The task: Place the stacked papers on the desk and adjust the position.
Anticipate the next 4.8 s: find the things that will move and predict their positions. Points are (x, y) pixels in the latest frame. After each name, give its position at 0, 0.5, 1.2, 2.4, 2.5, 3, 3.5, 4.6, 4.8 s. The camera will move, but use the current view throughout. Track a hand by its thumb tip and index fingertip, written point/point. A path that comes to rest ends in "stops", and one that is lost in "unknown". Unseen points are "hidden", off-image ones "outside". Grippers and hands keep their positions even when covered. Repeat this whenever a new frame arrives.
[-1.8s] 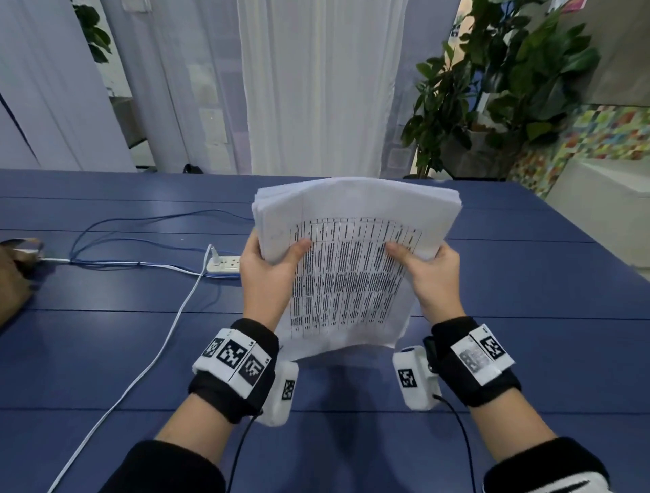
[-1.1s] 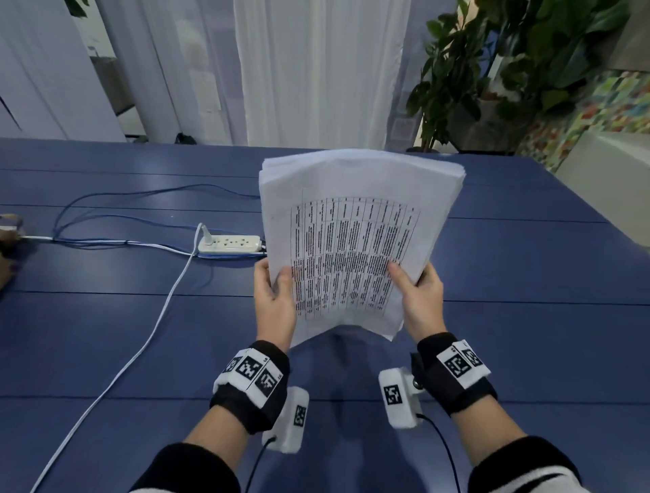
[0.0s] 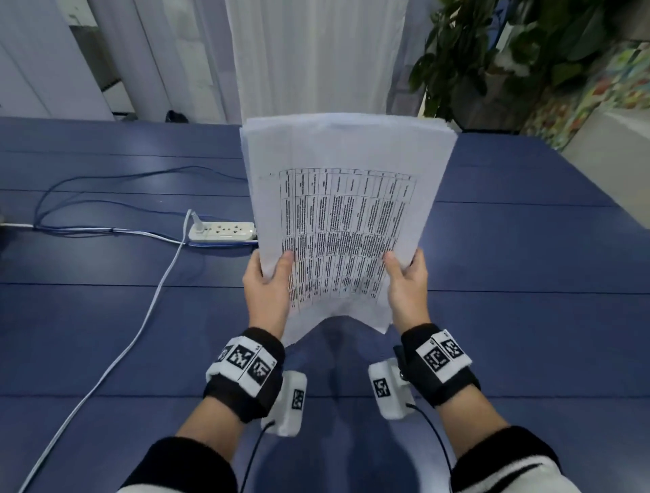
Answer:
stack of printed white papers: (343, 232) (305, 258) (311, 352) (332, 315) (333, 315) (332, 318) (333, 317) (307, 393) (308, 392)
left hand: (288, 251)/(282, 241) (277, 287)/(272, 280) (240, 358)/(234, 350) (252, 291)/(230, 283) (252, 289)/(229, 279) (241, 274)/(230, 279) (260, 303)/(235, 277) (249, 343)/(244, 328) (250, 340)/(244, 326)
right hand: (387, 254)/(393, 240) (370, 293)/(370, 288) (376, 382)/(375, 355) (432, 284)/(453, 271) (445, 275)/(452, 272) (449, 283)/(456, 285) (449, 281)/(456, 284) (395, 325)/(390, 337) (388, 354)/(392, 350)

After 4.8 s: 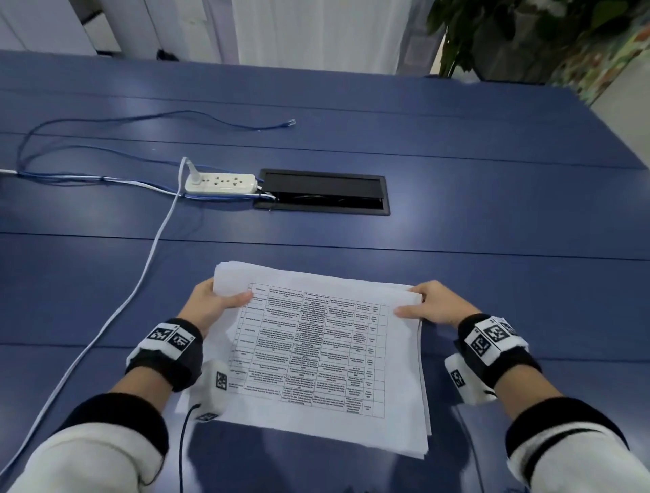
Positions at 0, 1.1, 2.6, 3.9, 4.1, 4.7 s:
stack of printed white papers: (311, 348) (313, 365) (334, 272) stops
left hand: (253, 296)/(246, 282) (248, 307)/(240, 289) (248, 258)/(234, 237) (259, 257)/(235, 232) (255, 252)/(238, 233) (250, 246)/(239, 230)
right hand: (393, 313)/(397, 310) (401, 319)/(402, 319) (425, 262)/(443, 247) (447, 251)/(503, 220) (454, 248)/(469, 233) (442, 266)/(459, 251)

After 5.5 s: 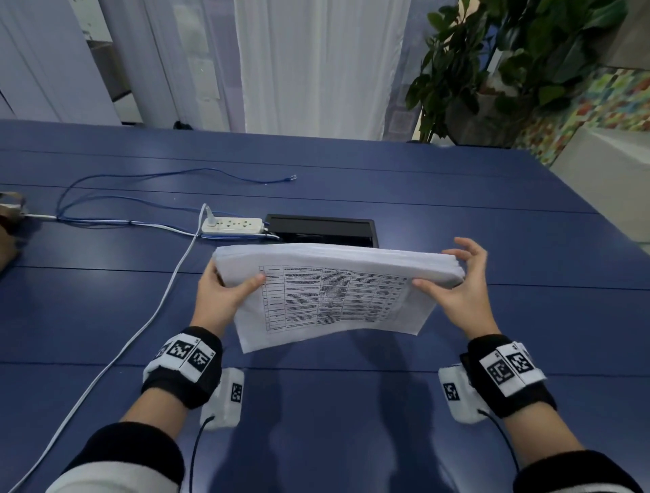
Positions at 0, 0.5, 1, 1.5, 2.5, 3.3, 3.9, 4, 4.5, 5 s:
stack of printed white papers: (333, 292) (334, 277) (335, 289) (334, 286) (335, 294) (330, 298) (329, 329) (329, 330) (319, 325) (312, 331)
left hand: (264, 277)/(245, 257) (258, 266)/(252, 256) (264, 254)/(245, 238) (265, 265)/(252, 252) (271, 283)/(269, 268) (276, 311)/(274, 295) (266, 344)/(269, 342) (266, 352)/(270, 341) (290, 346)/(286, 338) (264, 348)/(261, 320)
right hand: (412, 283)/(451, 244) (416, 259)/(427, 253) (415, 274)/(421, 256) (407, 272)/(418, 258) (405, 288)/(409, 270) (388, 305)/(390, 291) (410, 334)/(408, 349) (407, 340)/(412, 345) (381, 377)/(377, 370) (396, 338)/(385, 346)

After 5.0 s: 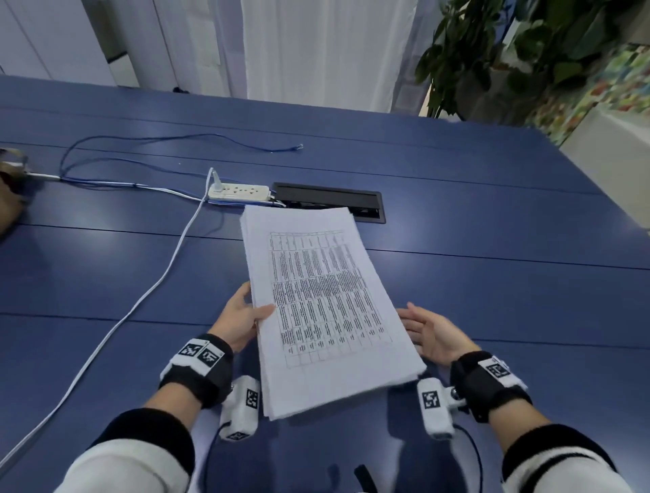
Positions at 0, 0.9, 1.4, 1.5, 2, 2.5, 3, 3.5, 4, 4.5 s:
stack of printed white papers: (320, 295) (354, 214) (354, 219) (354, 218) (357, 211) (352, 212) (351, 214) (353, 209) (351, 206) (354, 198)
left hand: (273, 308)/(270, 282) (315, 179)/(298, 156) (327, 182)/(297, 149) (329, 177)/(301, 144) (327, 173)/(308, 148) (328, 172)/(316, 153) (317, 142)/(324, 130) (317, 145)/(318, 134) (313, 147)/(292, 111) (315, 154)/(303, 131)
right hand: (402, 302)/(390, 311) (415, 189)/(429, 172) (420, 184)/(442, 160) (426, 175)/(447, 144) (424, 172)/(452, 135) (377, 150)/(372, 147) (397, 150)/(406, 152) (434, 143)/(413, 116) (435, 144)/(415, 118) (439, 145)/(419, 115)

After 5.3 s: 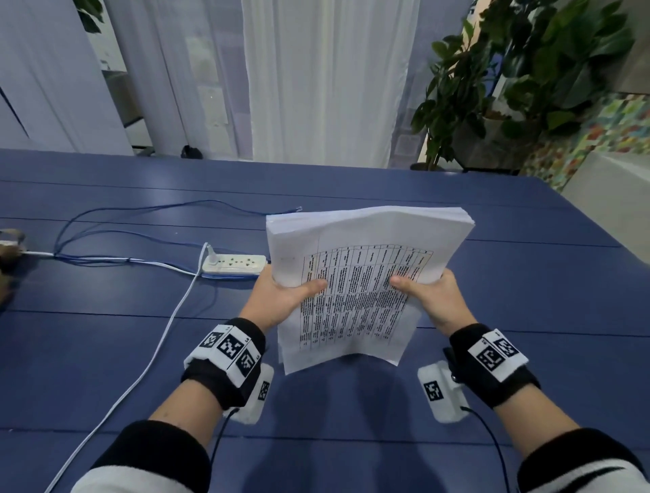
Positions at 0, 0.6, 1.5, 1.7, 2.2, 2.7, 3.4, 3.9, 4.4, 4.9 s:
stack of printed white papers: (356, 288) (354, 284) (356, 372) (355, 373) (350, 360) (350, 361) (350, 368) stops
left hand: (326, 281)/(318, 262) (323, 299)/(320, 283) (305, 376)/(294, 362) (297, 392)/(306, 369) (293, 372)/(302, 364) (287, 421)/(301, 417) (287, 447)/(289, 434) (287, 456)/(289, 446) (285, 452)/(284, 445) (280, 441)/(278, 451)
right hand: (389, 281)/(394, 262) (376, 287)/(383, 278) (376, 359)/(402, 361) (400, 372)/(410, 376) (400, 374)/(405, 371) (416, 426)/(411, 435) (428, 449)/(436, 448) (440, 452)/(428, 456) (431, 447)/(416, 437) (434, 451)/(421, 437)

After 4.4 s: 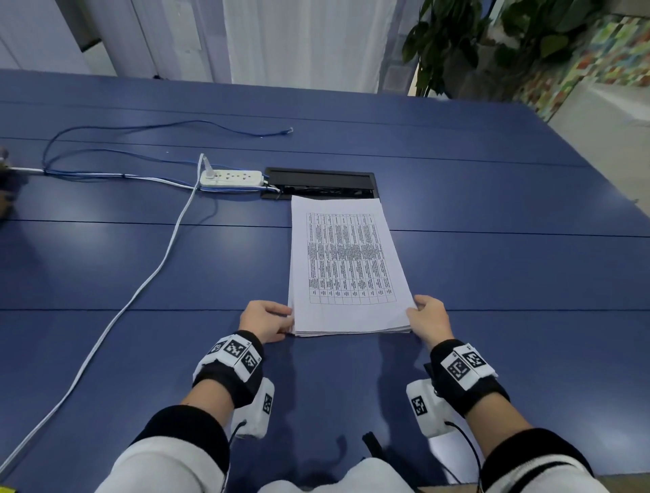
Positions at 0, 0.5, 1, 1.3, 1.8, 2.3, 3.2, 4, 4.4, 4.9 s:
left hand: (293, 321)/(292, 314) (288, 312)/(287, 316) (300, 306)/(293, 312) (293, 308)/(291, 316) (282, 306)/(285, 311) (295, 337)/(286, 324) (287, 347)/(287, 323) (294, 283)/(296, 311) (297, 304)/(295, 307) (299, 301)/(302, 301)
right hand: (413, 312)/(401, 307) (416, 314)/(405, 308) (413, 317)/(402, 320) (414, 318)/(406, 322) (414, 322)/(407, 326) (404, 340)/(400, 326) (401, 335)/(399, 318) (404, 337)/(401, 316) (402, 335)/(402, 317) (406, 332)/(407, 313)

